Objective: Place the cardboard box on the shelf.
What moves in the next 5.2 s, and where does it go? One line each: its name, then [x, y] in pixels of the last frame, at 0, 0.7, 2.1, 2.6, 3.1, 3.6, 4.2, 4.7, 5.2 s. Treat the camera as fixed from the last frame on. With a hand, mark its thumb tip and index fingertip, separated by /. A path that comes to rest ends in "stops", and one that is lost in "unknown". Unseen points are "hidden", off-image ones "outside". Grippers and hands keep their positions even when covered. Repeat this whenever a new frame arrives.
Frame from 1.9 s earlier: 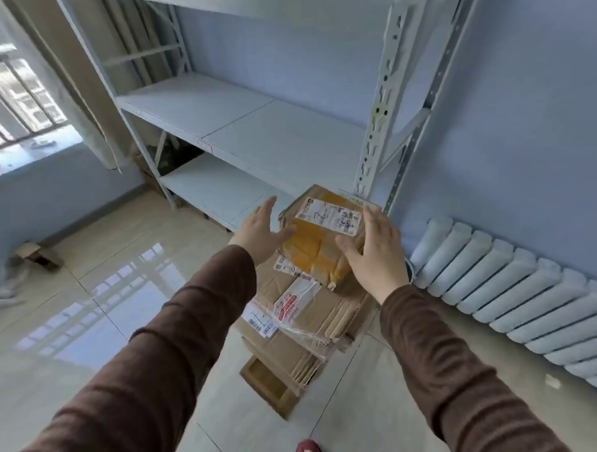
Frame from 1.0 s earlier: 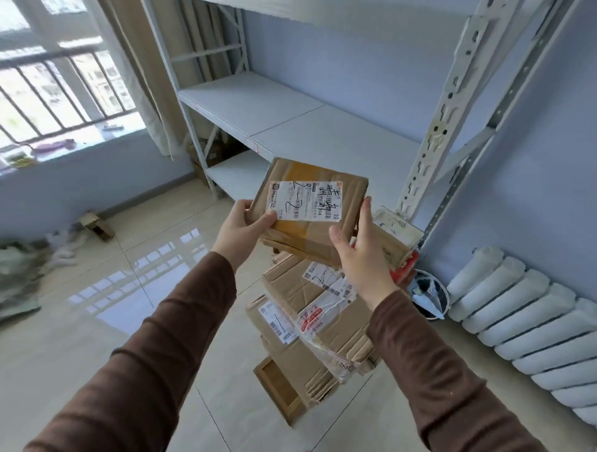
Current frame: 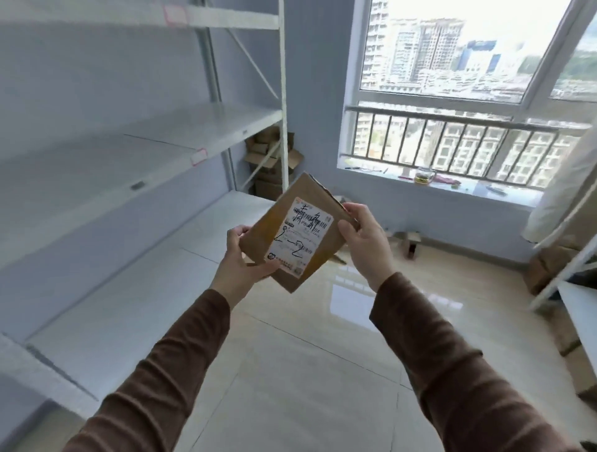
cardboard box with yellow tape: [298, 233] [64, 197] outside stops
left hand: [278, 264]/[254, 234] [75, 244]/[25, 228] outside outside [128, 266]/[107, 229] [414, 422]/[416, 352] outside outside outside
right hand: [342, 223]/[339, 209] [98, 200]/[91, 187] [2, 194]/[4, 194] [18, 195]/[32, 174] [147, 264]/[164, 231] outside/[493, 427] outside unknown

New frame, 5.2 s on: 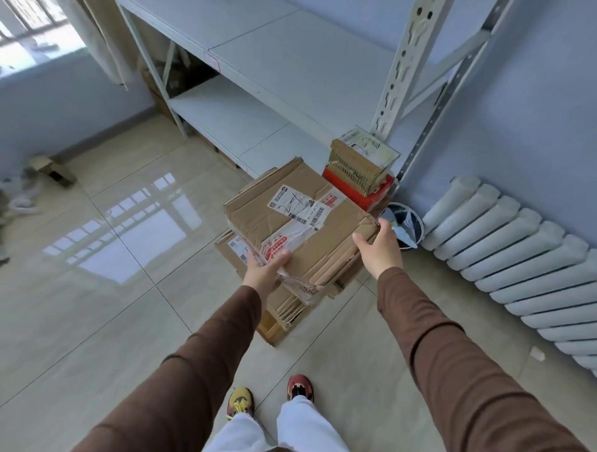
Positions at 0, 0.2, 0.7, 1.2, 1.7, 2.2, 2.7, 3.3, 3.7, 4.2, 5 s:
flat cardboard box with red-and-white tape: [300, 226] [278, 218] outside hidden hidden hidden hidden hidden hidden hidden hidden
left hand: [290, 253]/[271, 247] [265, 254]/[242, 240] outside unknown
right hand: [356, 232]/[380, 220] [340, 232]/[361, 220] [101, 239]/[129, 202] outside unknown

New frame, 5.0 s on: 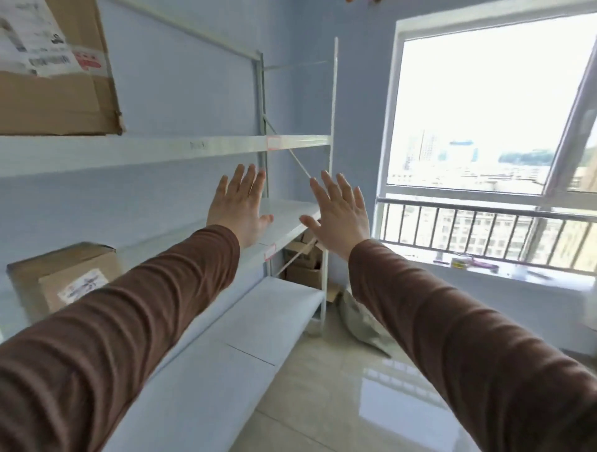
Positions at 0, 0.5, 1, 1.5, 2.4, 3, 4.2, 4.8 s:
small cardboard box with greenish tape: hidden hidden hidden hidden hidden outside [297, 313] [192, 281]
left hand: [271, 208]/[257, 165] [596, 328]/[580, 259] unknown
right hand: [302, 213]/[315, 176] outside unknown

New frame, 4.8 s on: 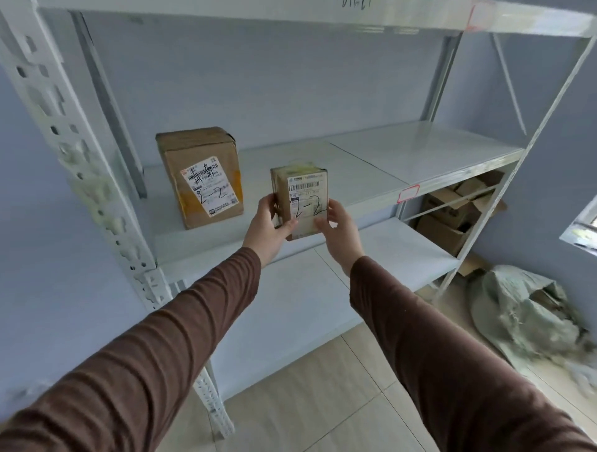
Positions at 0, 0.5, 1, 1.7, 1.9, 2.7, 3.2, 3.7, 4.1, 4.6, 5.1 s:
small cardboard box with greenish tape: [300, 200] [293, 183] [289, 179] [281, 171] [280, 173] [280, 173] hidden hidden hidden hidden hidden
left hand: [296, 221]/[278, 199] [288, 208]/[273, 185] [289, 203]/[268, 177] [282, 197]/[261, 172] [285, 198]/[251, 168] [429, 359]/[437, 298] unknown
right hand: [320, 219]/[321, 204] [306, 198]/[307, 191] [299, 196]/[304, 184] [293, 189]/[297, 176] [301, 189]/[314, 165] [459, 382]/[505, 349] unknown

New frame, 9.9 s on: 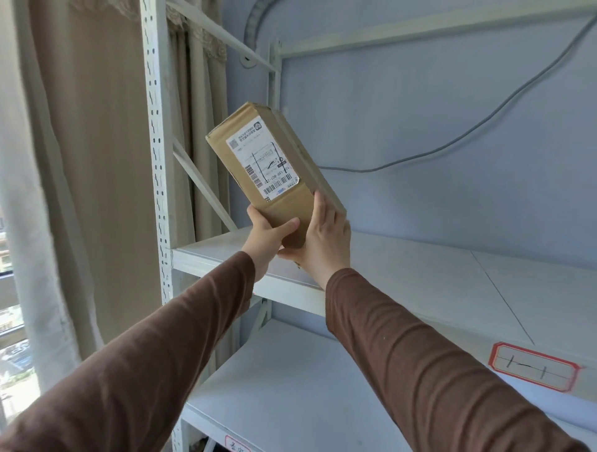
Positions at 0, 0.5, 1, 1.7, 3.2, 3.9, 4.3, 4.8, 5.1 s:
tall narrow cardboard box: [275, 177] [285, 166] [297, 176] [268, 195] [283, 193] [283, 193] [283, 193] hidden hidden
left hand: [297, 222]/[270, 204] [256, 212]/[205, 142] [265, 236]/[240, 176] [271, 265]/[232, 227] [291, 282]/[261, 236] outside/[428, 449] outside unknown
right hand: [277, 252]/[323, 192] [327, 237]/[340, 162] [351, 202]/[350, 131] [259, 248]/[289, 210] [312, 272]/[329, 238] outside outside unknown

